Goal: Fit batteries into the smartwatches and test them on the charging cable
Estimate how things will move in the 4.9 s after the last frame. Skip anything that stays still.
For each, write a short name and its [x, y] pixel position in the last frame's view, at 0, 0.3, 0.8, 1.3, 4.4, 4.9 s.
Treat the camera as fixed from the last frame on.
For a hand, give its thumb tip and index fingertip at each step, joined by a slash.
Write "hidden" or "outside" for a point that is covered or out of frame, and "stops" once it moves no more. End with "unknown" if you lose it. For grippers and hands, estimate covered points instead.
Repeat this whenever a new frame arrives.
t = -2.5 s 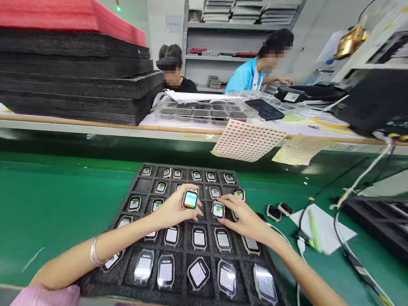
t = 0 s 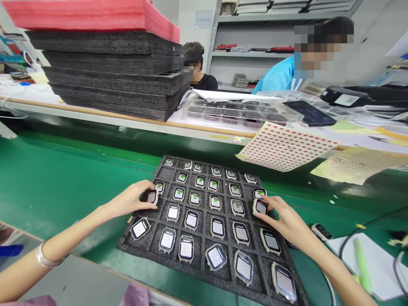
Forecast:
silver smartwatch: [152, 197] [191, 170] [203, 171] [204, 182] hidden [206, 186]
silver smartwatch: [261, 207] [270, 174] [241, 183] [241, 191] [245, 194] [238, 196]
left hand: [156, 204]/[156, 192] [196, 186]/[191, 163] [200, 182]/[205, 164] [206, 179]/[210, 173] unknown
right hand: [257, 210]/[256, 197] [265, 182]/[271, 164] [248, 177]/[237, 167] [248, 183]/[235, 174] [248, 200]/[244, 172] [239, 196]/[235, 175]

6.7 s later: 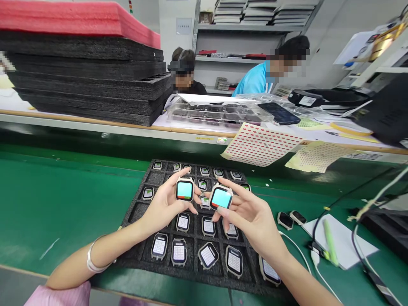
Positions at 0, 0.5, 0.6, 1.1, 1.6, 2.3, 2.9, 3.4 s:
silver smartwatch: [185, 190] [181, 195] [177, 198] [157, 200] [137, 213] [139, 214] stops
silver smartwatch: [221, 198] [234, 204] [239, 204] [246, 206] stops
silver smartwatch: [163, 217] [163, 217] [163, 217] [163, 217] [163, 217] [164, 214] [175, 169] [179, 177]
silver smartwatch: [183, 222] [183, 222] [183, 222] [183, 222] [180, 220] [196, 200] [204, 194] [216, 194]
left hand: [197, 197]/[192, 167] [193, 210]/[185, 172] [187, 213]/[180, 175] [164, 211]/[162, 181] [142, 220]/[148, 206] [168, 223]/[168, 208] [179, 180]/[181, 158] [179, 186]/[188, 167]
right hand: [221, 207]/[218, 177] [232, 214]/[230, 184] [237, 213]/[234, 186] [246, 211]/[243, 198] [190, 225]/[186, 217] [199, 211]/[193, 193] [201, 205]/[200, 183] [212, 200]/[211, 184]

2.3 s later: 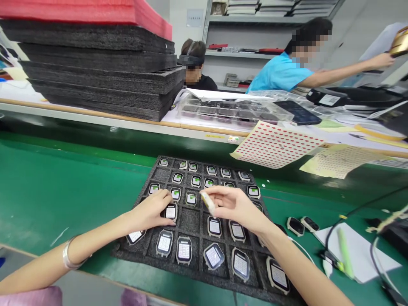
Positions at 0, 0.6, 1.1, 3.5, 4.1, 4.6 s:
silver smartwatch: [171, 212] [188, 168] [190, 176] hidden hidden [154, 175]
silver smartwatch: [208, 201] [218, 195] [232, 197] hidden hidden [228, 204]
left hand: [175, 221]/[175, 205] [191, 179]/[193, 157] [190, 185]/[199, 166] unknown
right hand: [209, 212]/[202, 193] [211, 207]/[210, 183] [224, 202]/[223, 184] unknown

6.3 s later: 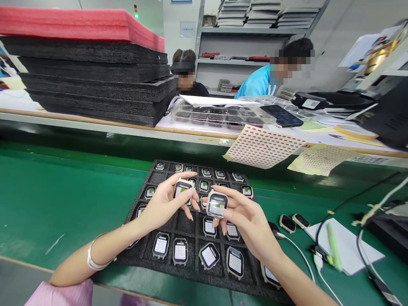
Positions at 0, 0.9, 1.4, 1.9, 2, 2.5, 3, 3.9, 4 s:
silver smartwatch: [183, 191] [173, 201] [164, 216] stops
silver smartwatch: [217, 205] [186, 217] [190, 221] stops
silver smartwatch: [210, 227] [210, 227] [210, 227] [210, 227] [210, 227] [212, 227] [196, 186] [195, 188] [194, 189]
silver smartwatch: [232, 230] [232, 230] [232, 230] [233, 231] [235, 228] [259, 193] [244, 182] [235, 186] [234, 187]
left hand: [196, 190]/[197, 172] [183, 214]/[181, 181] [173, 224]/[179, 207] [200, 233]/[196, 223] [203, 233]/[203, 223] [215, 237]/[214, 221] [202, 201]/[202, 178] [201, 182]/[204, 176] [200, 182]/[204, 177]
right hand: [220, 207]/[213, 187] [192, 225]/[183, 207] [227, 230]/[221, 220] [231, 238]/[227, 223] [229, 234]/[226, 219] [234, 202]/[237, 176] [237, 182]/[230, 171] [240, 181]/[229, 175] [239, 181]/[228, 176]

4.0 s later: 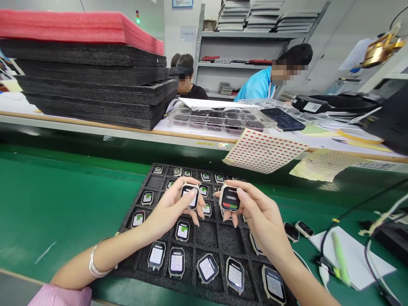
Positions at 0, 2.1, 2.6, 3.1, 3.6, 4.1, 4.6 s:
silver smartwatch: [189, 196] hidden hidden [156, 195] [192, 207] [189, 206] [187, 207]
silver smartwatch: [230, 198] hidden hidden [230, 211] [231, 212] [225, 208] [226, 214]

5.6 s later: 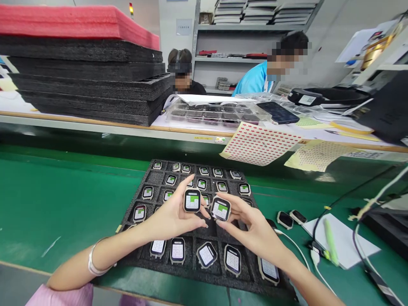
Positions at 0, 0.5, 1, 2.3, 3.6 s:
black foam grid tray: [194, 221] [194, 221] [195, 221] [194, 210] [196, 210]
silver smartwatch: [192, 201] [203, 227] [201, 216] stops
silver smartwatch: [221, 209] [233, 231] [229, 220] stops
silver smartwatch: [129, 238] [129, 238] [129, 238] [134, 228] [186, 190]
silver smartwatch: [255, 232] [255, 232] [255, 232] [253, 222] [223, 184]
left hand: [207, 221]/[198, 175] [203, 244]/[206, 221] [135, 226]/[135, 206] [130, 230]/[140, 218] [191, 192]/[198, 175]
right hand: [220, 219]/[215, 194] [235, 236]/[227, 216] [261, 236]/[256, 229] [250, 227]/[249, 216] [225, 184]/[218, 165]

